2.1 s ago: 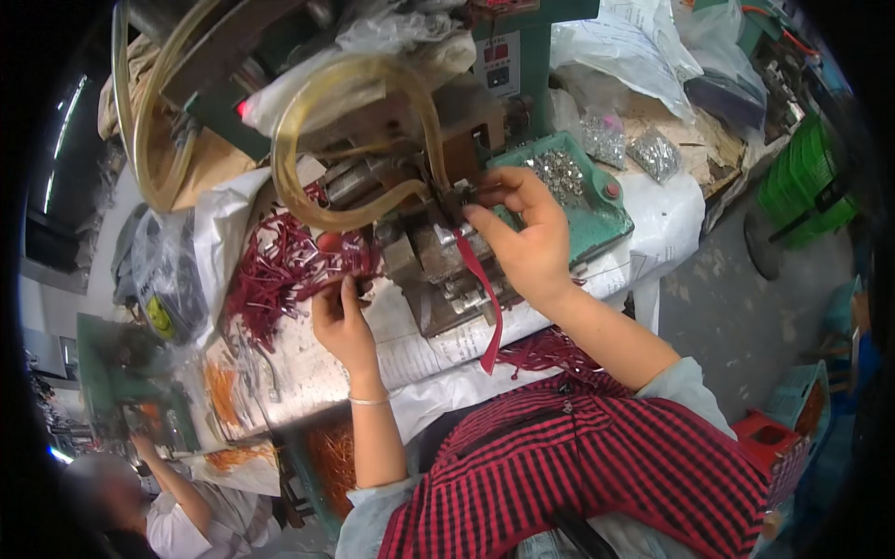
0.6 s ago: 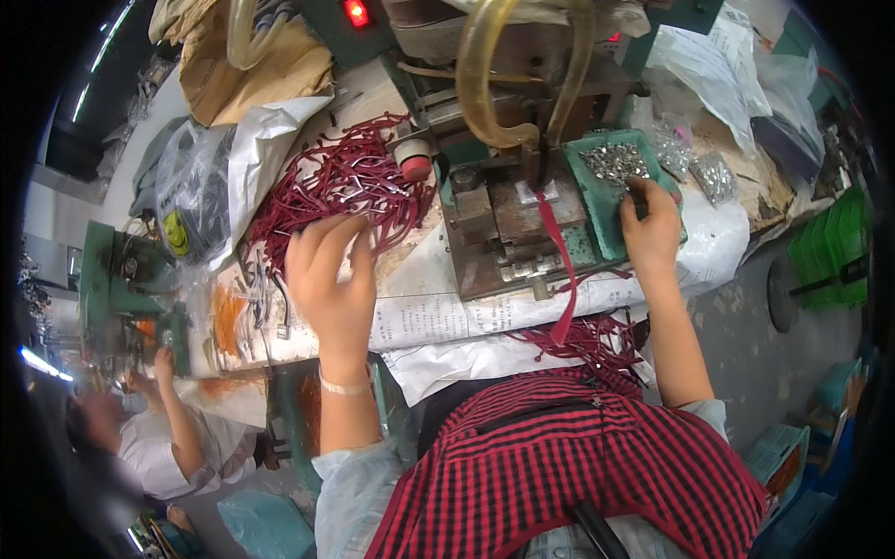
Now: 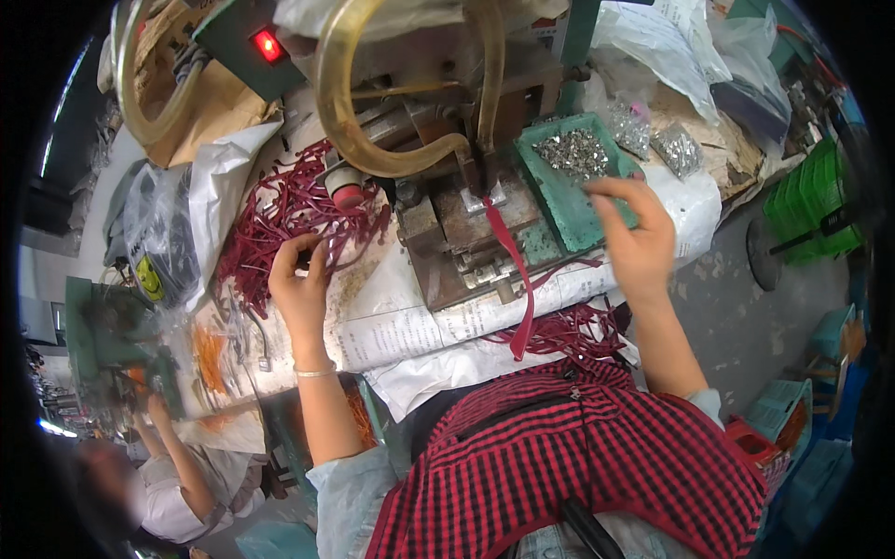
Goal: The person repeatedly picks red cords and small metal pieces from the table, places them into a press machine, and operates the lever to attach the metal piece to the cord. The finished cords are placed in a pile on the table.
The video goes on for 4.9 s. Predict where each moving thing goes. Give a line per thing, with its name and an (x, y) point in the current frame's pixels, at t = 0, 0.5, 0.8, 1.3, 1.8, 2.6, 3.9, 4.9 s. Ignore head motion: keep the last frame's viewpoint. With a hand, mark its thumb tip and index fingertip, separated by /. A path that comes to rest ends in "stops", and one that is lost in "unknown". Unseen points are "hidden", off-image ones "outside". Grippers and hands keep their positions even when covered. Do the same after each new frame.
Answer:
red cord: (526, 277) (511, 264) hidden hidden hidden hidden hidden hidden
red cord: hidden (351, 219) (508, 274) (513, 271) (520, 270) (520, 270) hidden hidden
red cord: hidden hidden hidden hidden hidden hidden (271, 232) (520, 268)
left hand: (321, 246)/(319, 248) (355, 222)/(349, 212) (501, 297)/(515, 282) (513, 283)/(522, 276) (302, 259)/(291, 249) (342, 222)/(351, 228) (313, 201)/(283, 195) (515, 250)/(522, 252)
right hand: (600, 201)/(595, 186) (481, 184)/(502, 134) (507, 210)/(513, 132) (594, 208)/(602, 198) (599, 187)/(600, 178) (509, 176)/(512, 155) (482, 192)/(487, 172) (617, 182)/(611, 166)

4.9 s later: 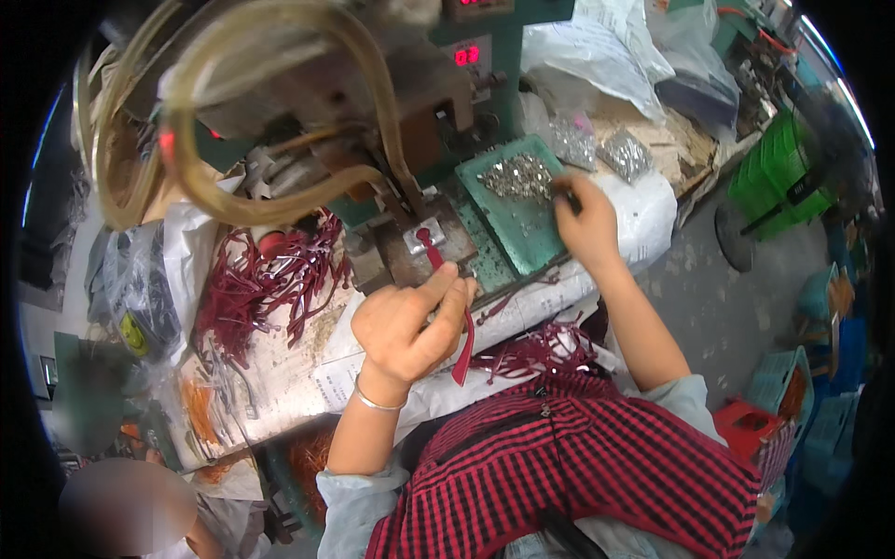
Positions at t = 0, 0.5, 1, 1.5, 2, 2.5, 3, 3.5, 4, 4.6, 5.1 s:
red cord: hidden hidden hidden hidden (231, 314) (431, 400) hidden hidden hidden hidden (427, 340)
bunch of metal-tipped red cords: (541, 352) (541, 352) (541, 352) (541, 352) (541, 352) (541, 352) (648, 301) (645, 292) hidden hidden hidden
white woven sack: (454, 391) (454, 391) (454, 391) (454, 391) (454, 391) (454, 391) (631, 308) (655, 289) (657, 287) (582, 320) (516, 365)
left hand: (462, 283)/(465, 286) (427, 357)/(422, 351) (301, 259)/(298, 249) (284, 271)/(278, 262) (280, 271)/(267, 266) (440, 397)/(432, 402) (568, 351)/(557, 351) (612, 340)/(608, 334) (633, 379)/(620, 379) (604, 352)/(593, 353) (426, 350)/(427, 340)
right hand: (562, 201)/(555, 186) (547, 221)/(549, 217) (562, 217)/(560, 209) (451, 211)/(450, 185) (426, 258)/(434, 188) (621, 326)/(641, 315) (619, 345)/(619, 346) (646, 346)/(649, 337) (671, 273)/(670, 269) (591, 343)/(599, 334) (600, 395)/(599, 387)

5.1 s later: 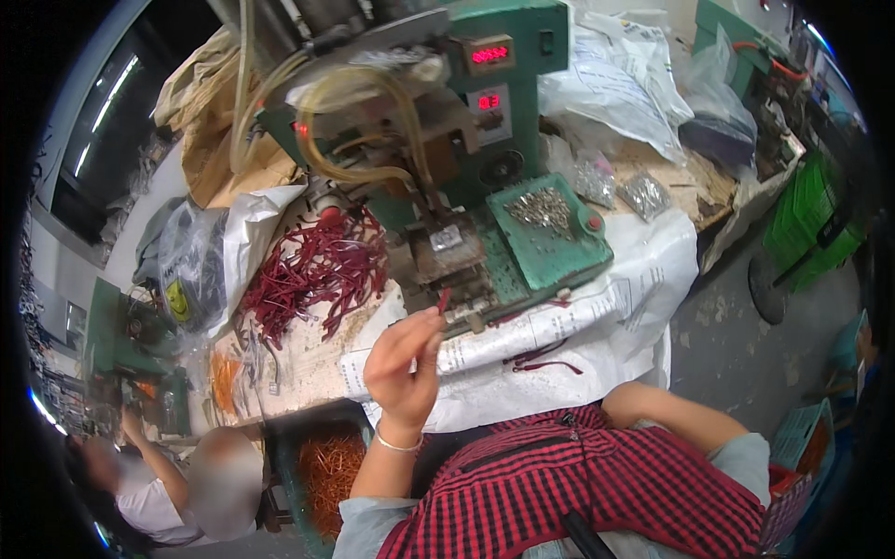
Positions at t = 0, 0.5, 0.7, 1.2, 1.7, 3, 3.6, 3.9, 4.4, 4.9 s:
red cord: (436, 316) (470, 291) (470, 295) (476, 293) (476, 293) hidden hidden hidden hidden hidden
left hand: (436, 329)/(436, 317) (474, 294)/(475, 280) (473, 290)/(472, 274) (306, 315)/(301, 308) (344, 286)/(343, 278) (474, 286)/(473, 278) (278, 312)/(278, 290) (316, 295)/(317, 281) (337, 253)/(337, 259) (405, 300)/(394, 294)
right hand: (607, 426)/(609, 420) (574, 213)/(576, 199) (559, 257)/(561, 247) (569, 250)/(569, 242) (606, 265)/(606, 257) (581, 236)/(581, 224) (582, 226)/(580, 220) (594, 238)/(592, 230) (479, 224)/(478, 202) (446, 259)/(459, 201)

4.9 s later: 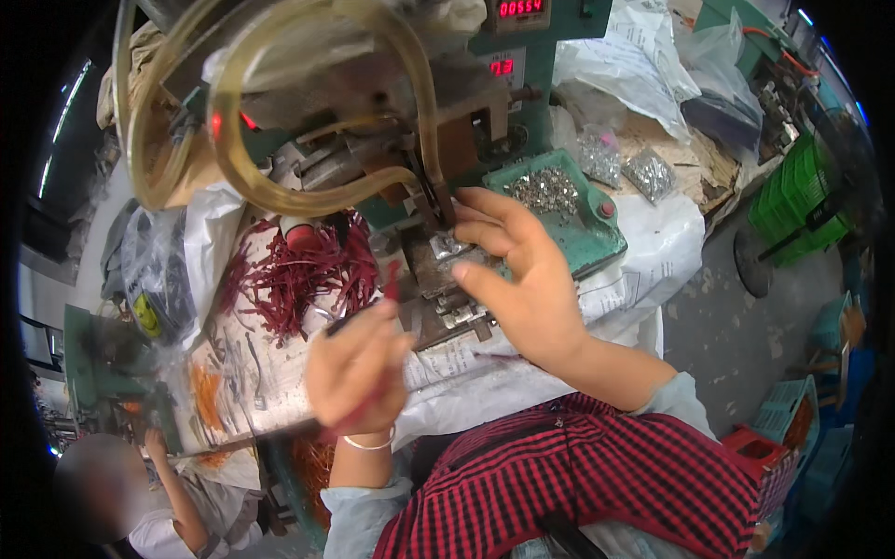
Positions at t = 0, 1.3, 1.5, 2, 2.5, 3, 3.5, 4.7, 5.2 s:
red cord: (383, 356) (495, 303) (495, 303) (495, 303) hidden hidden hidden hidden hidden
red cord: hidden hidden hidden hidden (287, 263) (472, 299) (484, 304) stops
red cord: hidden hidden hidden hidden hidden hidden hidden (226, 264) (286, 299)
left hand: (407, 326)/(393, 323) (238, 260)/(232, 272) (267, 246)/(266, 242) (312, 283)/(315, 269) (298, 260)/(302, 253) (462, 282)/(496, 295) (468, 282)/(502, 296) (241, 272)/(229, 265) (305, 289)/(310, 286)
right hand: (454, 270)/(465, 192) (589, 227)/(586, 216) (608, 236)/(606, 226) (475, 219)/(480, 190) (457, 280)/(465, 193) (564, 222)/(559, 195) (568, 228)/(569, 218) (620, 250)/(617, 240) (458, 227)/(469, 181)

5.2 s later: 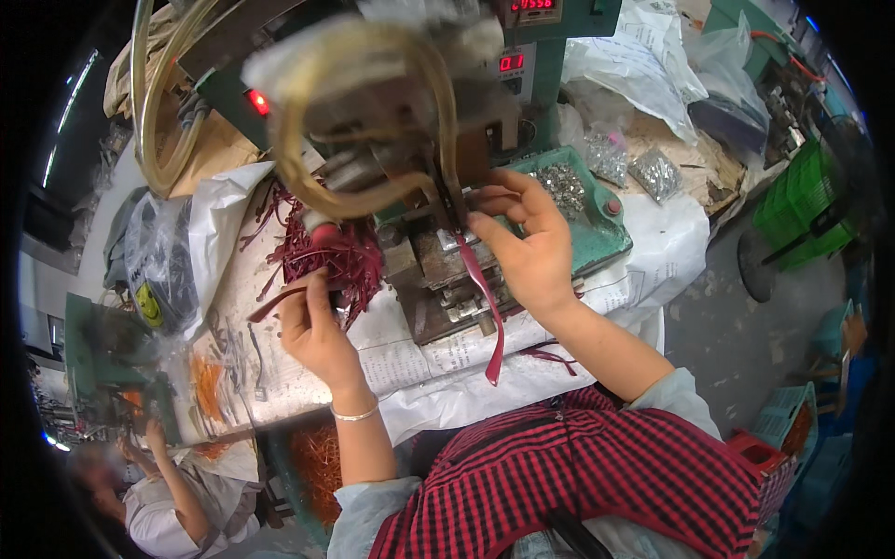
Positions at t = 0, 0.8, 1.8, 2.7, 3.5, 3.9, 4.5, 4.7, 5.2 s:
red cord: (291, 291) (489, 304) (513, 301) hidden hidden hidden hidden hidden hidden
red cord: hidden hidden hidden (454, 323) (495, 303) (493, 302) (493, 302) (493, 302) hidden
left hand: (312, 280)/(316, 277) (494, 285)/(494, 283) (314, 264)/(312, 252) (471, 332)/(460, 320) (479, 345)/(479, 334) (329, 247)/(324, 242) (342, 246)/(332, 246) (325, 252)/(314, 241) (440, 303)/(432, 293)
right hand: (468, 222)/(480, 177) (566, 223)/(563, 208) (626, 239)/(627, 229) (474, 266)/(478, 184) (583, 217)/(587, 209) (568, 212)/(570, 206) (509, 221)/(507, 203) (475, 223)/(488, 185) (550, 217)/(545, 185)

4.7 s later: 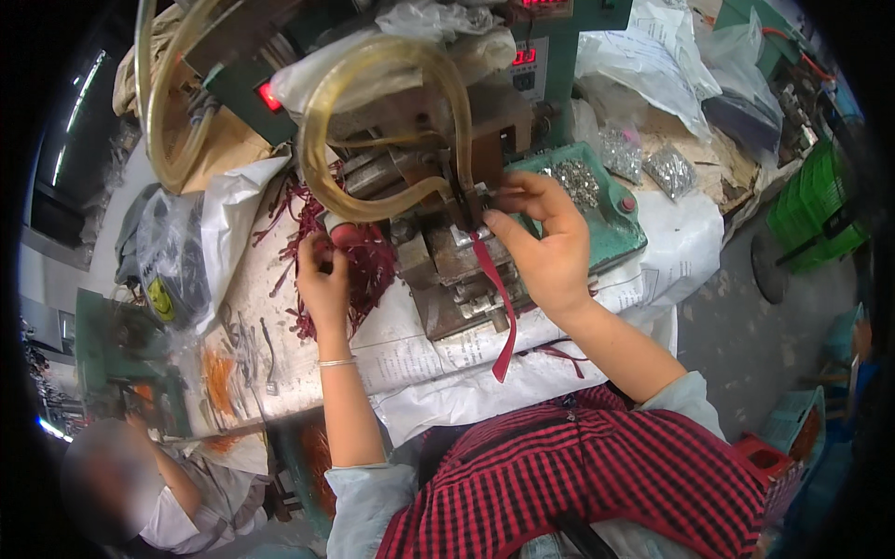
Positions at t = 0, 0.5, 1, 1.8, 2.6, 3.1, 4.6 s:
red cord: hidden (446, 332) (503, 298) (508, 297) (508, 297) hidden hidden
red cord: hidden hidden hidden hidden (305, 279) (503, 298) (516, 305)
left hand: (336, 250)/(324, 239) (452, 302)/(443, 291) (506, 288)/(510, 278) (298, 249)/(295, 239) (316, 272)/(325, 278) (507, 284)/(504, 282) (308, 264)/(305, 253)
right hand: (487, 220)/(499, 181) (563, 214)/(557, 182) (600, 219)/(597, 208) (587, 222)/(586, 211) (482, 219)/(496, 171) (555, 200)/(548, 142) (581, 229)/(574, 214)

